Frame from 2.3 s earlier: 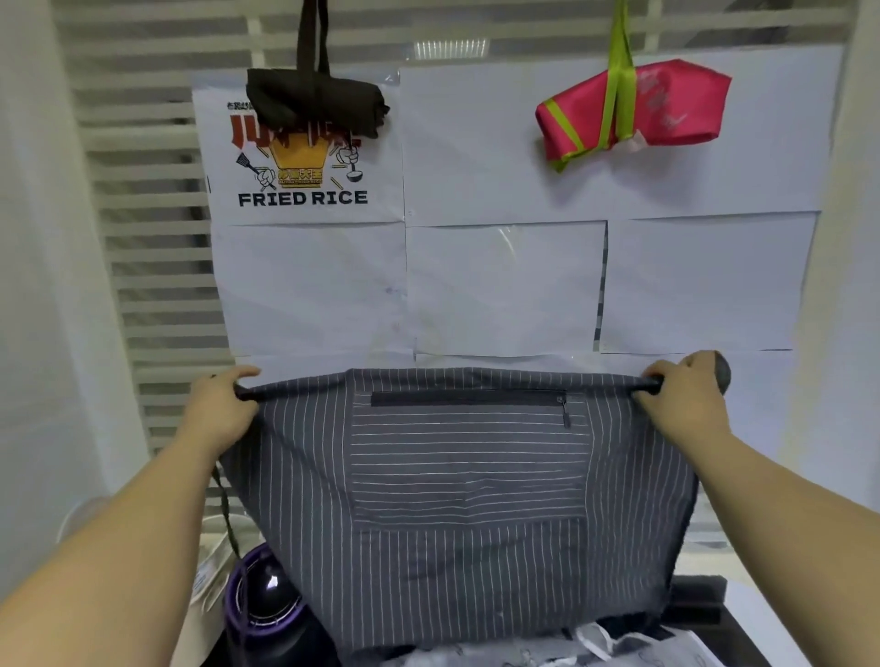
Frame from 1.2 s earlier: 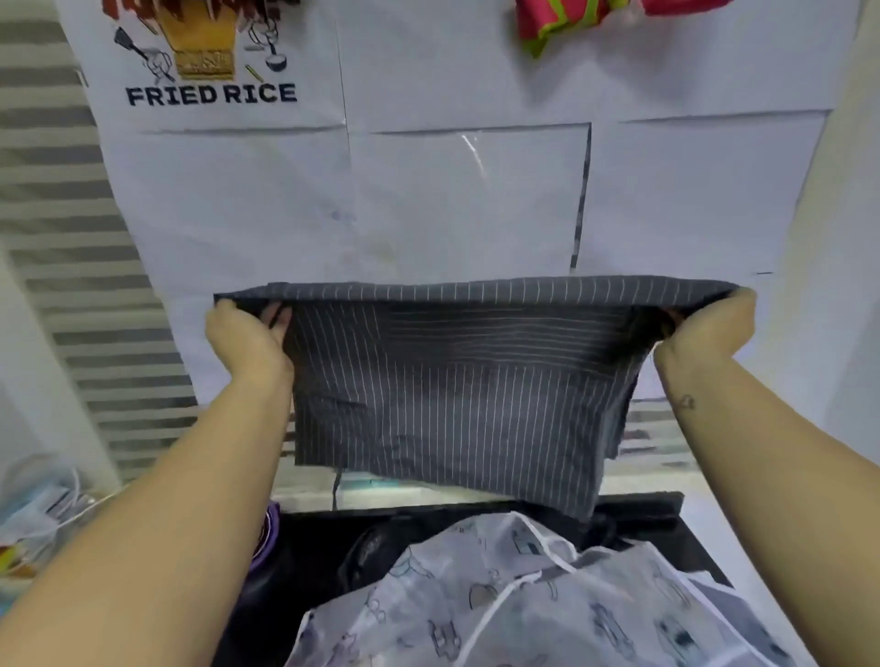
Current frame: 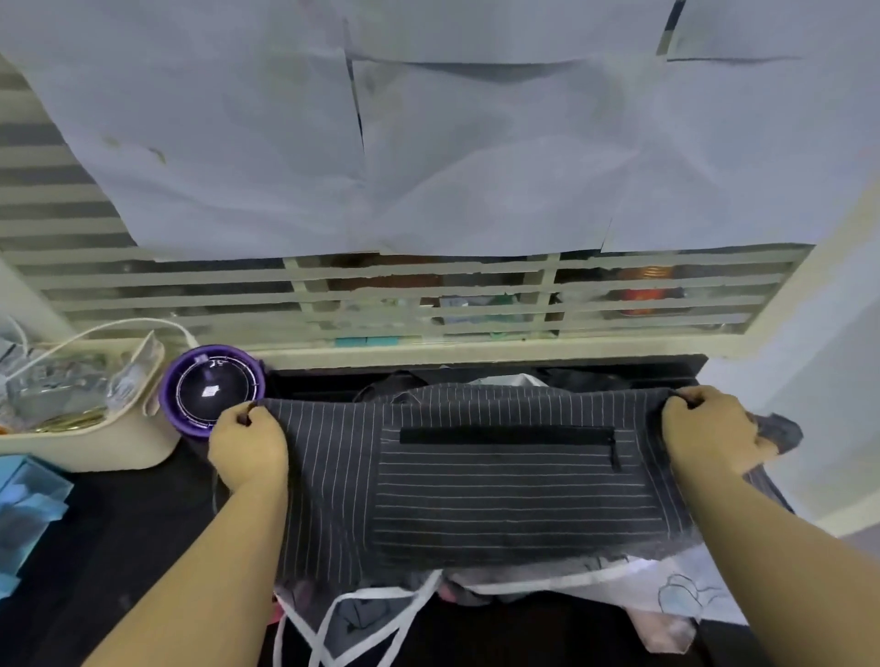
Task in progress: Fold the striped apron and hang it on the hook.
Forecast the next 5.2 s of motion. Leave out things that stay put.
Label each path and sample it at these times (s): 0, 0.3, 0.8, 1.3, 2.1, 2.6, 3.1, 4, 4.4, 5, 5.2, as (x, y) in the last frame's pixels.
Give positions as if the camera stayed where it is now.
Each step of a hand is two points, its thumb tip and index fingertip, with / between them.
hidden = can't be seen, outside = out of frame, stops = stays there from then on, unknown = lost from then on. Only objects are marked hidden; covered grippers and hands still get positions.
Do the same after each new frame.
dark gray striped apron: (488, 481) (482, 483) (486, 481) (487, 482) (467, 476) (463, 473) (487, 474) (490, 474) (489, 473) (496, 478) (498, 476)
left hand: (249, 413)/(249, 405) (288, 430)/(277, 417) (406, 417)/(412, 403) (392, 398)/(392, 398) (340, 398)/(331, 385) (506, 478)/(495, 434) (517, 492)/(490, 436) stops
right hand: (687, 405)/(678, 394) (619, 416)/(616, 405) (563, 421)/(549, 405) (568, 397)/(565, 389) (507, 443)/(510, 413) (646, 465)/(669, 460) (671, 426)/(684, 429) (682, 368)/(688, 366) (693, 466)/(714, 478) (759, 494)/(750, 483) (751, 516)/(745, 511)

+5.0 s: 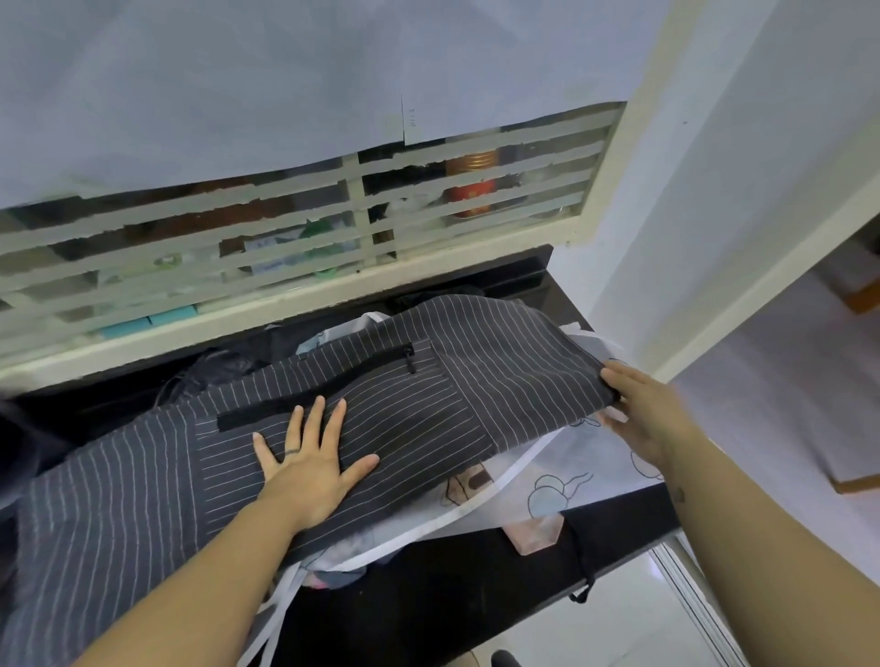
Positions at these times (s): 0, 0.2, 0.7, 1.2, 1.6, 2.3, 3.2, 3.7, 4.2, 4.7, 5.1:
dark gray striped apron: (351, 440) (353, 437) (354, 440) (349, 432) (385, 447) (200, 458) (209, 491) (318, 469) (285, 479) (278, 470) (244, 462)
left hand: (374, 449)/(339, 396) (374, 449)/(339, 396) (373, 450)/(338, 396) (377, 445)/(343, 389) (449, 408)/(423, 349) (78, 369)/(225, 387) (47, 497)/(73, 502) (168, 485)/(141, 460) (162, 472)/(147, 437) (139, 509)/(110, 491) (78, 538)/(67, 507)
right hand: (602, 374)/(595, 366) (598, 397)/(594, 393) (619, 353)/(616, 351) (590, 351)/(564, 371) (620, 319)/(601, 313) (141, 421)/(94, 374) (264, 433)/(289, 414) (396, 386)/(426, 349) (357, 430)/(372, 396) (365, 414)/(388, 367) (294, 386)/(253, 348)

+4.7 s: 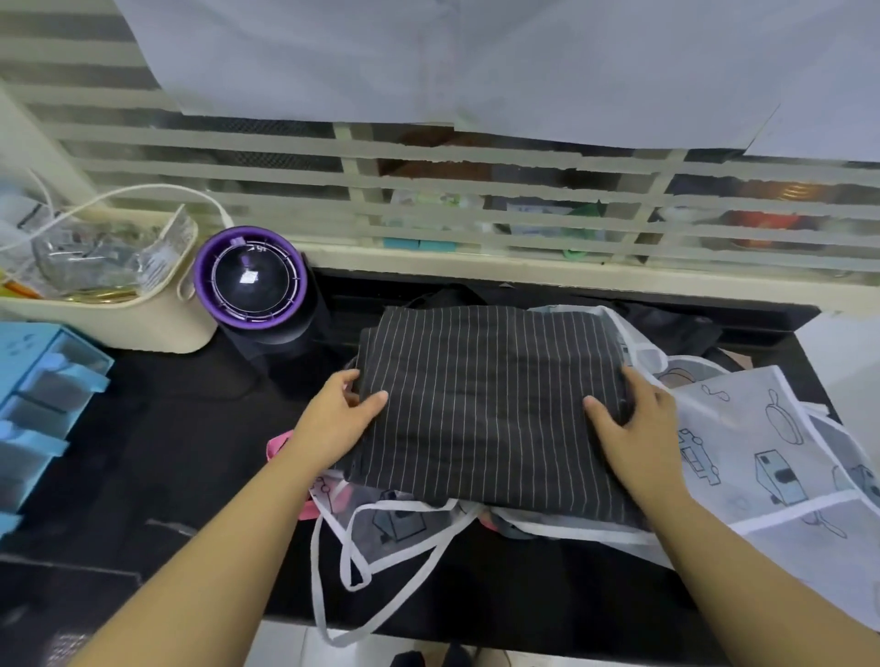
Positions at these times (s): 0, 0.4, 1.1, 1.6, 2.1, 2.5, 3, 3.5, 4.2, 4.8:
dark gray striped apron: (492, 410) (492, 389) (328, 156) (244, 229) (288, 204) (408, 286) (521, 379) (531, 381) (524, 381) (508, 383)
left hand: (383, 389)/(359, 366) (340, 390)/(334, 363) (383, 274)/(224, 108) outside (189, 242)/(215, 229) (336, 398)/(354, 342) (509, 490)/(523, 453) (341, 413)/(341, 369) (228, 385)/(238, 368) (184, 397)/(160, 371)
right hand: (589, 397)/(619, 363) (591, 344)/(564, 297) outside outside outside (583, 303)/(538, 270) (657, 362)/(631, 335) (378, 478)/(395, 398) (454, 417)/(445, 423) (358, 458)/(403, 428)

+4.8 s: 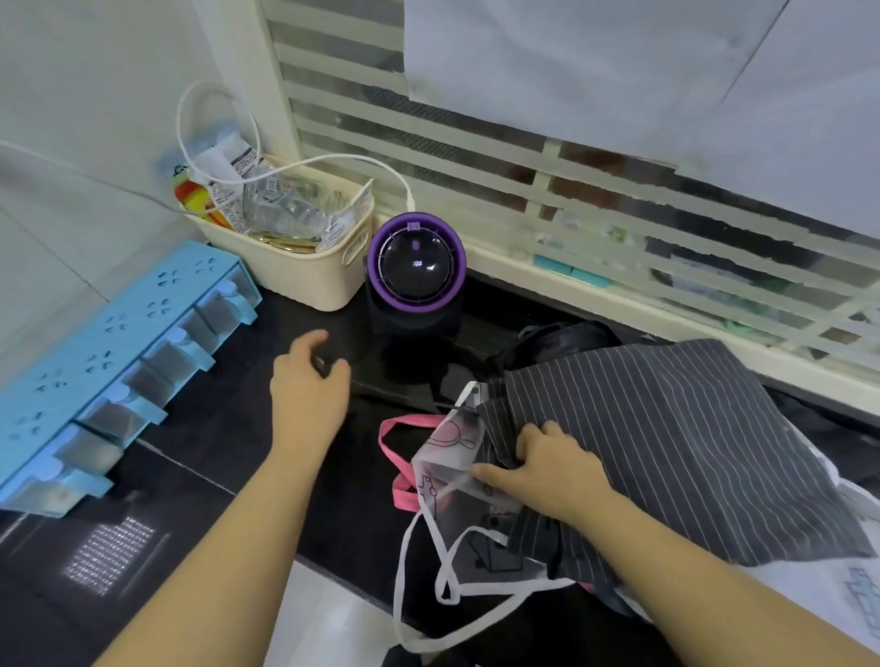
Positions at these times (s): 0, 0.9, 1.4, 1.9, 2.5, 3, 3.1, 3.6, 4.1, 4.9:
dark gray striped apron: (660, 447) (694, 451) (653, 431) (667, 442) (648, 452) (678, 460) (687, 464) (687, 471) (678, 461) (679, 442)
left hand: (338, 357)/(322, 326) (653, 385)/(608, 370) (537, 368)/(532, 350) (671, 498)/(653, 424) (537, 430)/(551, 403) (537, 393)/(526, 369) (570, 375)/(560, 372) (614, 379)/(650, 356) (587, 384)/(621, 343) (608, 312)/(630, 289)
right hand: (474, 466)/(517, 450) (654, 405)/(654, 416) (720, 398)/(708, 400) (732, 416)/(716, 428) (708, 448)/(712, 396) (816, 410)/(796, 395) (823, 428)/(788, 387) (727, 462)/(722, 360) (764, 425)/(742, 369) (772, 434)/(752, 357)

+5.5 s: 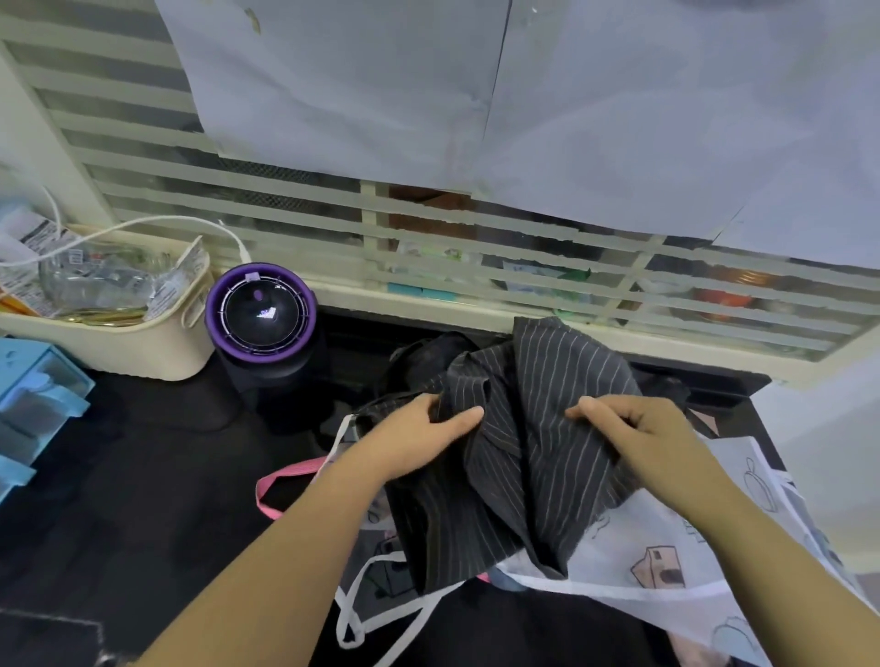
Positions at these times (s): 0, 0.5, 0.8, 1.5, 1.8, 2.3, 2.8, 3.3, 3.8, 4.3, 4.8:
dark gray striped apron: (512, 447) (539, 436) (533, 444) (520, 440) (540, 442) (574, 436) (568, 453) (569, 424) (519, 423) (500, 463) (584, 355)
left hand: (483, 402)/(466, 404) (492, 355)/(486, 331) (430, 406)/(462, 385) (494, 367)/(504, 353) (495, 378)/(497, 365) (528, 388)/(522, 372) (530, 361)/(551, 391) (507, 275)/(543, 269) (397, 229)/(377, 160) (484, 333)/(536, 305) (461, 240)/(504, 62)
right hand: (570, 400)/(561, 423) (655, 403)/(660, 329) (644, 421)/(673, 337) (585, 404)/(634, 328) (640, 403)/(699, 326) (706, 423)/(768, 314) (681, 464)/(733, 353) (731, 409)/(821, 308) (739, 478)/(784, 431) (525, 411)/(559, 330) (669, 274)/(678, 300)

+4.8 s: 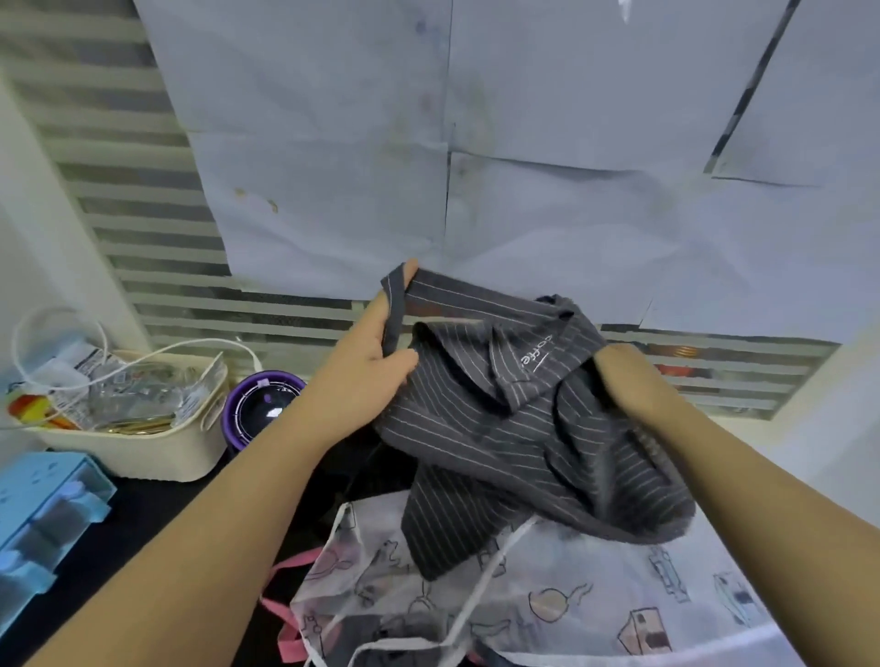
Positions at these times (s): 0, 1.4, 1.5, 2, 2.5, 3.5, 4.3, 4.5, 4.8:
dark gray striped apron: (523, 426) (458, 464) (450, 477) (428, 490) (424, 479) (477, 499) (416, 416) (414, 411) (399, 416)
left hand: (417, 349)/(427, 249) (334, 316)/(356, 334) (322, 332)/(341, 348) (318, 338)/(336, 342) (283, 310)/(301, 300) (536, 363)/(548, 290) (492, 122)/(502, 150) (476, 105)/(487, 141) (435, 94)/(436, 124)
right hand: (592, 356)/(598, 377) (544, 293)/(540, 292) (537, 351)/(527, 320) (570, 505)/(600, 498) (631, 388)/(614, 397) (548, 334)/(549, 309) (643, 281)/(685, 306) (606, 316)/(609, 329) (511, 551)/(527, 552)

